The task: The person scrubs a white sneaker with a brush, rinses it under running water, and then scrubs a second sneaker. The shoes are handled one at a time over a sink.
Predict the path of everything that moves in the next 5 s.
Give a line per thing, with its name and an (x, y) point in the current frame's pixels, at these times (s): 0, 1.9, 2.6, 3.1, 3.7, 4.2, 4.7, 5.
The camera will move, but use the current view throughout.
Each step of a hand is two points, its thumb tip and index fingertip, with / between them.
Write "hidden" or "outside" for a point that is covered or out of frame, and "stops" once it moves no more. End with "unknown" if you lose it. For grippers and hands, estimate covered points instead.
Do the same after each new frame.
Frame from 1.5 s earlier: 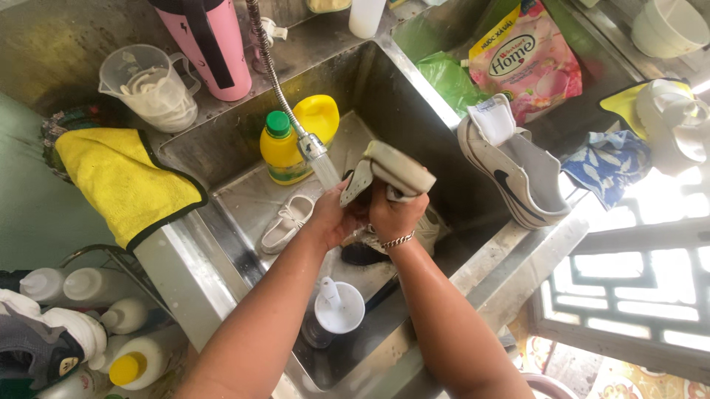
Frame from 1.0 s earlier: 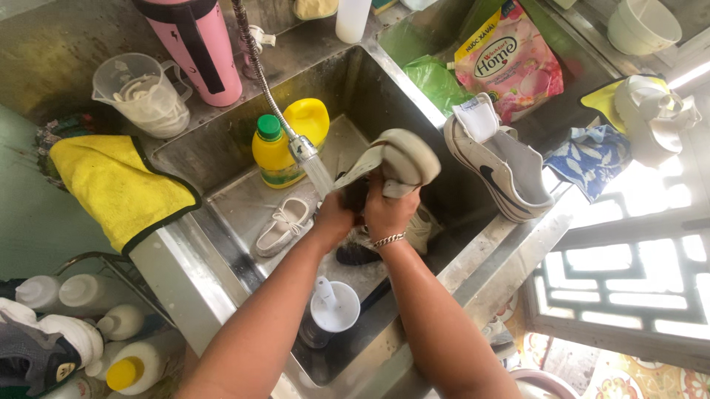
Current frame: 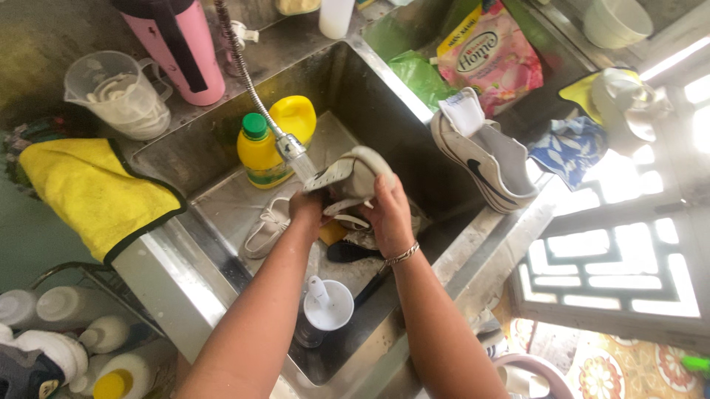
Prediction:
white strap sneaker with brown insole: (349, 181) outside outside outside hidden hidden hidden hidden
white scrub brush with blue bristles: (353, 223) (353, 223) (353, 223) (353, 223) (353, 223) (353, 223) (297, 198) hidden
right hand: (383, 176)/(370, 169) outside outside outside outside/(444, 394) (427, 347)/(430, 315) (309, 212)/(312, 195) (280, 183)/(280, 172)

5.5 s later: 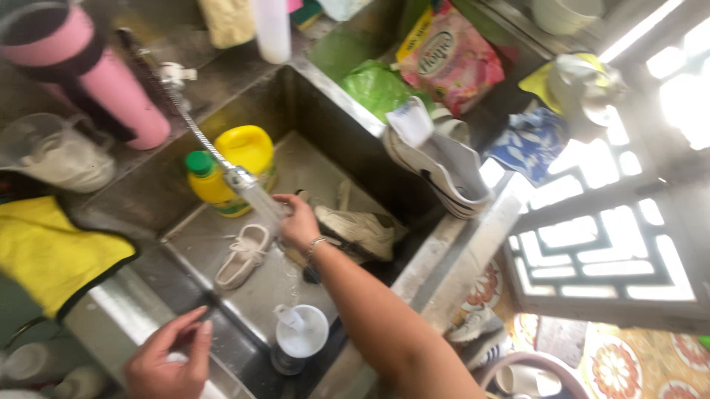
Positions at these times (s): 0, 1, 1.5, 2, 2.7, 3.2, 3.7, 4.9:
chunky cream sneaker with gray treaded sole: (357, 232) (357, 232) (345, 239) (294, 260) (186, 264) (185, 280) (193, 267) (204, 329)
left hand: (205, 324)/(198, 309) (196, 328)/(194, 312) (196, 325)/(194, 311) (232, 318)/(223, 300) (231, 312)/(177, 273) (211, 312)/(180, 274) (228, 312)/(174, 272) (241, 356)/(175, 336)
right hand: (286, 225)/(274, 200) (225, 133)/(226, 115) (356, 263)/(369, 226) (304, 246)/(308, 238) (270, 331)/(270, 304) (277, 342)/(285, 327) (311, 252)/(312, 245) (317, 339)/(320, 333)

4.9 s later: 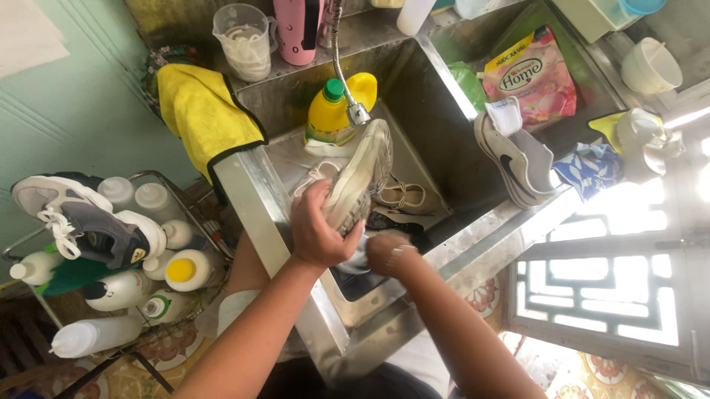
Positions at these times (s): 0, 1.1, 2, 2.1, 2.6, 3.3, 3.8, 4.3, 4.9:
chunky cream sneaker with gray treaded sole: (357, 180) (382, 295) (378, 293) (379, 298) (383, 287) (386, 291) (386, 304) (381, 318) (373, 323)
white scrub brush with blue bristles: hidden (394, 282) (384, 318) (393, 305) (386, 328) (401, 297) (393, 302) (378, 308) (387, 320)
left hand: (358, 219)/(328, 180) (371, 347)/(365, 287) (389, 368)/(369, 269) (382, 374)/(371, 270) (386, 355)/(379, 270) (374, 353)/(373, 266) (371, 366)/(371, 273) (369, 381)/(359, 285) (360, 389)/(357, 290)
right hand: (374, 259)/(375, 258) (403, 302)/(401, 279) (398, 330)/(394, 319) (399, 325)/(397, 312) (401, 335)/(396, 322) (402, 316)/(401, 309) (407, 312)/(407, 295) (398, 316)/(397, 300) (399, 322)/(400, 305)

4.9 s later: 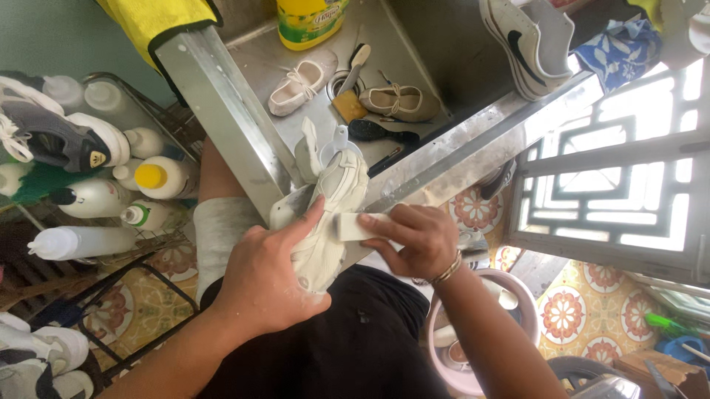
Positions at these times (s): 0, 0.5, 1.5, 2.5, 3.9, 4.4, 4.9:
chunky cream sneaker with gray treaded sole: (327, 219) (326, 223) (311, 209) (320, 209) (330, 221) (311, 216) (318, 225)
white scrub brush with blue bristles: (354, 227) (352, 226) (348, 218) (334, 210) (382, 185) (341, 224) (376, 173)
left hand: (321, 293)/(319, 193) (323, 290)/(316, 193) (317, 276)/(301, 192) (322, 282)/(312, 191) (315, 294)/(330, 204) (303, 292)/(308, 192) (294, 304)/(323, 209)
right hand: (370, 232)/(368, 211) (366, 232)/(368, 209) (353, 230)/(350, 210) (351, 232)/(351, 211) (384, 204)/(379, 192) (365, 220)/(361, 205) (380, 192)/(377, 180)

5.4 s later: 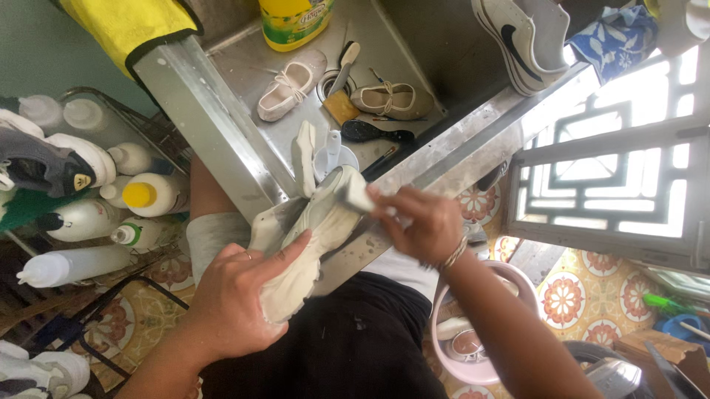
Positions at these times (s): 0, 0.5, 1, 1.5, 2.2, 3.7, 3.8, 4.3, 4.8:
chunky cream sneaker with gray treaded sole: (311, 238) (309, 240) (313, 240) (310, 238) (303, 233) (292, 227) (297, 224) (304, 198) (294, 197)
white scrub brush with blue bristles: (357, 196) (358, 178) (344, 200) (369, 174) (342, 208) (330, 222) (303, 210) (376, 184) (361, 168)
left hand: (284, 319)/(312, 224) (281, 321)/(313, 227) (286, 318)/(317, 227) (279, 318)/(308, 226) (288, 313)/(304, 215) (300, 283)/(279, 203) (300, 284)/(278, 206) (285, 286)/(270, 191) (278, 202)/(245, 130)
right hand: (370, 201)/(370, 189) (370, 190)/(370, 186) (360, 204)/(357, 195) (378, 200)/(378, 190) (360, 215)/(358, 202) (335, 232)/(331, 211) (328, 230)/(325, 209) (360, 211)/(365, 185) (323, 219)/(329, 187)

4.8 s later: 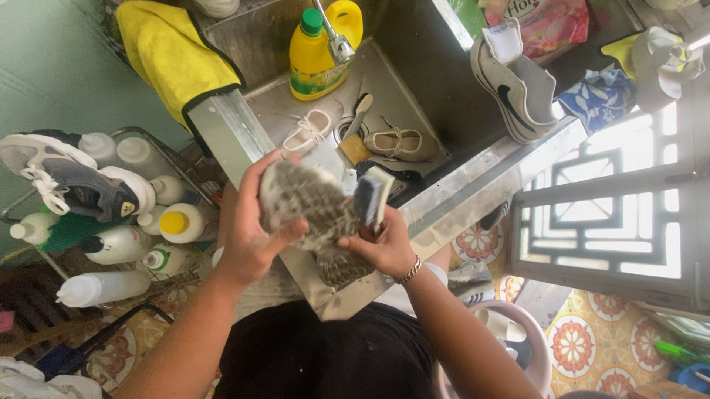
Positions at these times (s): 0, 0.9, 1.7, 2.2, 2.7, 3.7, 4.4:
chunky cream sneaker with gray treaded sole: (316, 222) (322, 212) (354, 196) (375, 191) (365, 198) (349, 201) (350, 216)
white scrub brush with blue bristles: (374, 196) hidden (376, 182) (403, 168) (376, 188) (381, 174) (364, 184)
left hand: (305, 225)/(279, 164) (347, 216)/(320, 179) (377, 203)/(366, 159) (392, 207)/(380, 159) (392, 204)/(376, 161) (369, 213)/(355, 165) (342, 172)/(350, 175)
right hand: (339, 241)/(345, 213) (352, 208)/(352, 203) (390, 215)/(388, 179) (406, 205)/(406, 168) (402, 209)/(399, 171) (384, 214)/(381, 179) (383, 207)/(386, 175)

